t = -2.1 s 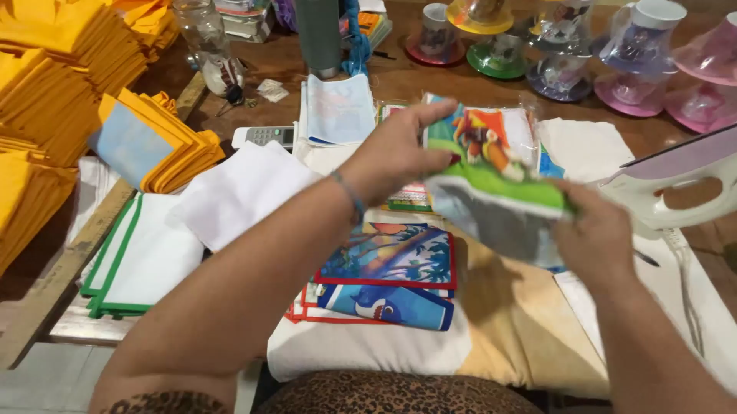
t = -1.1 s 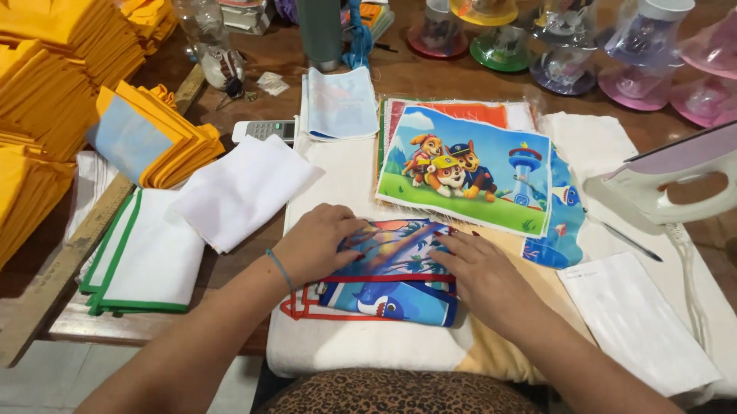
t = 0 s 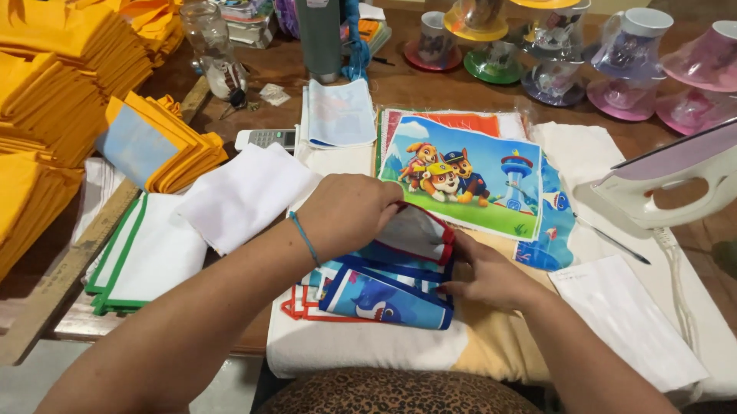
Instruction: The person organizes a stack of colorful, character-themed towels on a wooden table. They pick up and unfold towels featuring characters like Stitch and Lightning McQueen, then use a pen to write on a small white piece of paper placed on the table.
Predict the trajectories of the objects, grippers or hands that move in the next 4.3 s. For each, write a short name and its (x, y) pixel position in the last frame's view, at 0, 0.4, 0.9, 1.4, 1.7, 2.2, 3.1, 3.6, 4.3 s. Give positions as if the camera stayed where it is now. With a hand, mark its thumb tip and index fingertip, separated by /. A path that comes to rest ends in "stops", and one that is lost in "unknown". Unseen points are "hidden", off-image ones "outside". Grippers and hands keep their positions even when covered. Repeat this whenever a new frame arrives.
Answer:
red-edged Stitch towel: (412, 233) (405, 211) (442, 237) (476, 343) (481, 333) (227, 311) (182, 261) stops
large blue-edged Baby Shark towel: (386, 268) (386, 268) (386, 268) (386, 268) (386, 268) (386, 268) (375, 247) (375, 237) (400, 228)
small blue-edged Baby Shark towel: (386, 299) (386, 299) (386, 299) (386, 299) (386, 299) (386, 299) (392, 303) (404, 318) (388, 323)
bunch of small cartoon fabric prints: hidden hidden hidden hidden hidden hidden hidden (376, 271) (393, 268)
left hand: (392, 203)/(399, 199) (408, 142)/(411, 138) (444, 218)/(460, 229) (424, 338)/(486, 267) (399, 370)/(413, 339) (97, 315)/(114, 282) (351, 282)/(366, 273) (394, 322)/(394, 319) (369, 251)/(385, 234)
right hand: (442, 290)/(437, 239) (436, 246)/(447, 203) (513, 302)/(463, 205) (508, 301)/(461, 278) (561, 254)/(513, 244) (308, 214)/(306, 206) (442, 273)/(417, 245) (446, 240)/(437, 213) (453, 231)/(454, 217)

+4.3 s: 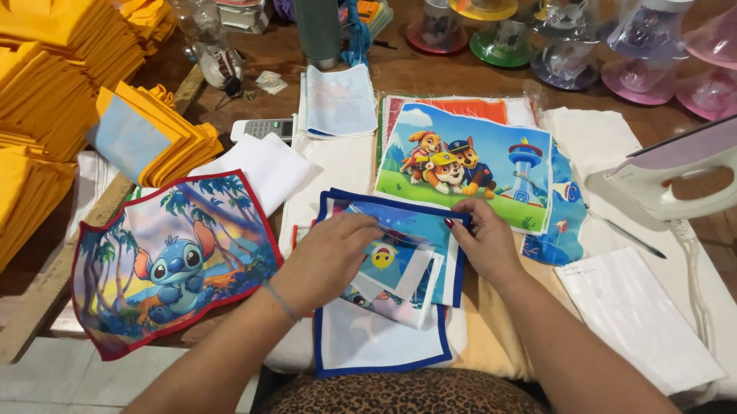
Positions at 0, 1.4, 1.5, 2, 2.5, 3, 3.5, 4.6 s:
large blue-edged Baby Shark towel: (397, 224) (398, 258) (395, 257) (414, 243) (379, 185) (389, 204) (376, 191) (374, 199)
small blue-edged Baby Shark towel: (380, 336) (380, 336) (380, 336) (380, 336) (380, 336) (380, 336) (380, 336) (405, 309)
bunch of small cartoon fabric prints: (389, 267) (560, 276) stops
left hand: (364, 249)/(381, 232) (452, 185)/(457, 158) (410, 214)/(427, 180) (401, 173)/(409, 164) (204, 105)/(221, 113) (278, 149)/(285, 143) (330, 220)/(345, 192) (344, 312)/(384, 284)
right hand: (452, 227)/(454, 212) (447, 230)/(449, 216) (448, 227)/(450, 213) (496, 223)/(480, 210) (572, 177)/(567, 174) (491, 134)/(498, 134) (450, 186)/(447, 163) (455, 311)/(440, 299)

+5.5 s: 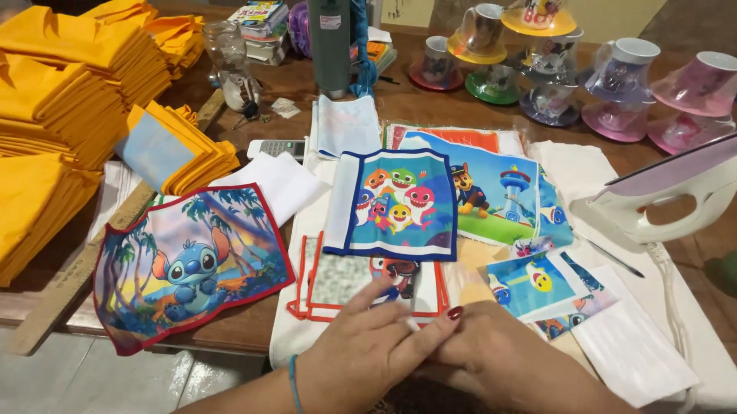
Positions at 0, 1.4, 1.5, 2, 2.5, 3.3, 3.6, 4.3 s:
large blue-edged Baby Shark towel: (394, 205) (394, 205) (394, 205) (382, 164) (372, 183) (377, 198) stops
small blue-edged Baby Shark towel: (420, 328) (408, 213) (408, 211) (407, 210) (393, 210) (394, 206) (393, 207) (391, 197)
left hand: (420, 338)/(452, 316) (361, 232)/(354, 222) (364, 234)/(358, 223) (365, 223)/(354, 219) (310, 202)/(304, 194) (287, 211)/(306, 182) (321, 198)/(331, 194) (354, 205)/(345, 197)
right hand: (419, 370)/(423, 363) (444, 201)/(453, 170) (447, 203)/(452, 173) (446, 204)/(447, 178) (443, 204)/(444, 183) (444, 206)/(443, 187) (445, 209)/(444, 188) (443, 202)/(436, 177)

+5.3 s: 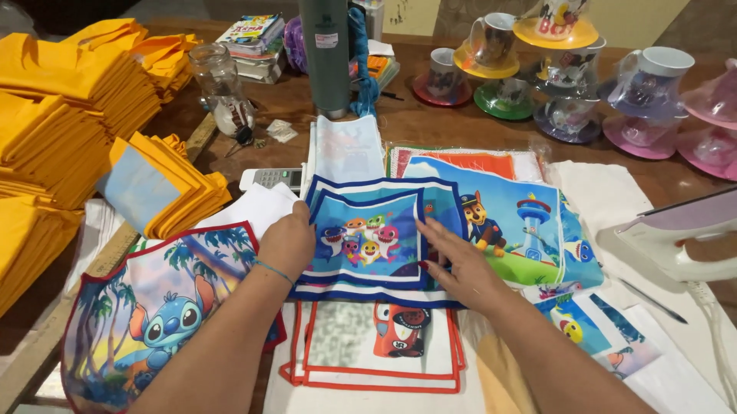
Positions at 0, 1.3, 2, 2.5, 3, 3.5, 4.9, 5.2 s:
small blue-edged Baby Shark towel: (366, 238) (365, 268) stops
large orange-edged Lightning McQueen towel: (380, 337) (377, 324) (455, 351) (408, 355) (415, 354) (420, 346) (411, 289) (370, 257)
small orange-edged Lightning McQueen towel: (374, 381) (377, 355) (444, 408) (400, 409) outside (397, 401) outside (443, 365)
left hand: (310, 227)/(302, 225) (329, 348)/(356, 324) (373, 315)/(385, 316) (338, 384)/(356, 373) (370, 412)/(372, 403) (369, 402)/(393, 383) (355, 277)/(388, 271) (308, 234)/(329, 225)
right hand: (433, 263)/(418, 224) (443, 370)/(415, 320) outside outside (496, 344)/(486, 339) (512, 346)/(497, 327) (514, 347)/(505, 331) (517, 285)/(501, 263)

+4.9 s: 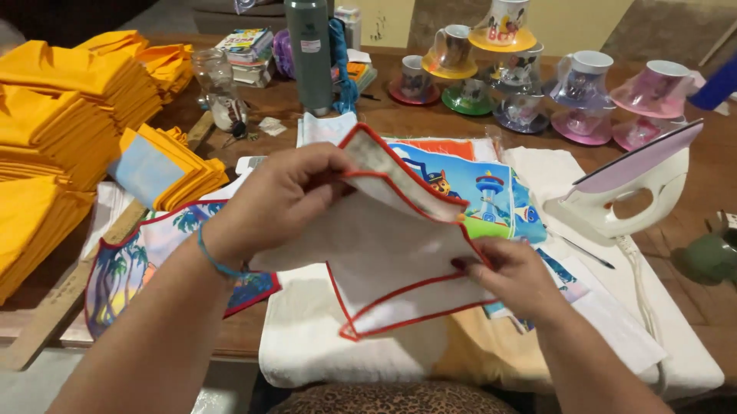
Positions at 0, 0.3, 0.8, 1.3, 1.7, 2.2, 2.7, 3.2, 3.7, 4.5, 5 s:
large orange-edged Lightning McQueen towel: (380, 219) (349, 197) (374, 309) (382, 321) (387, 311) (386, 301) (403, 260) (379, 290) stops
small orange-edged Lightning McQueen towel: (403, 297) (404, 263) (386, 252) (387, 230) stops
left hand: (334, 189)/(357, 180) (300, 166)/(315, 157) (401, 370)/(420, 353) (364, 304)/(376, 276) (366, 311)/(375, 288) (412, 335)/(428, 310) (328, 197)/(338, 192) (287, 312)/(310, 301) (393, 288)/(395, 251) (402, 319)/(381, 260) (398, 341)/(391, 275)
right hand: (463, 266)/(456, 256) (464, 219)/(451, 203) (454, 231)/(446, 225) (422, 314)/(424, 288) (438, 291)/(442, 282) (463, 315)/(445, 269) (494, 247)/(496, 234) (447, 357)/(426, 347) (413, 284)/(399, 261) (447, 255)/(450, 248) (447, 254)/(458, 249)

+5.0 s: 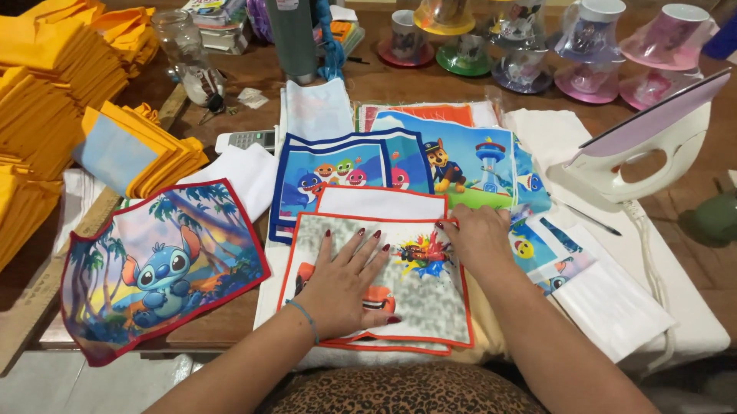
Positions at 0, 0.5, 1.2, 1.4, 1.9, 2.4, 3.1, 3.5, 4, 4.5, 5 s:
bunch of small cartoon fabric prints: (541, 253) (541, 253) (541, 253) (541, 253) (541, 253) (541, 253) (541, 253) (541, 253) (512, 252) (491, 193) (479, 239)
ballpoint pen: (591, 219) (591, 219) (591, 219) (591, 219) (591, 219) (591, 219) (592, 214) (636, 213) (546, 288) (517, 248) (655, 245)
left hand: (397, 322)/(386, 252) (384, 346)/(382, 271) (373, 327)/(376, 263) (376, 326)/(373, 262) (370, 281)/(374, 261) (368, 283)/(374, 261) (361, 277)/(371, 256) (356, 277)/(374, 258) (371, 323)/(379, 266) (375, 321)/(379, 263) (369, 318)/(377, 261)
right hand: (445, 226)/(456, 220) (385, 337)/(384, 265) (391, 331)/(395, 257) (395, 326)/(397, 257) (399, 311)/(396, 257) (399, 305)/(395, 257) (625, 232)/(615, 244) (629, 224)/(637, 224) (557, 275)/(520, 249) (503, 217)/(505, 197) (622, 208)/(598, 213)

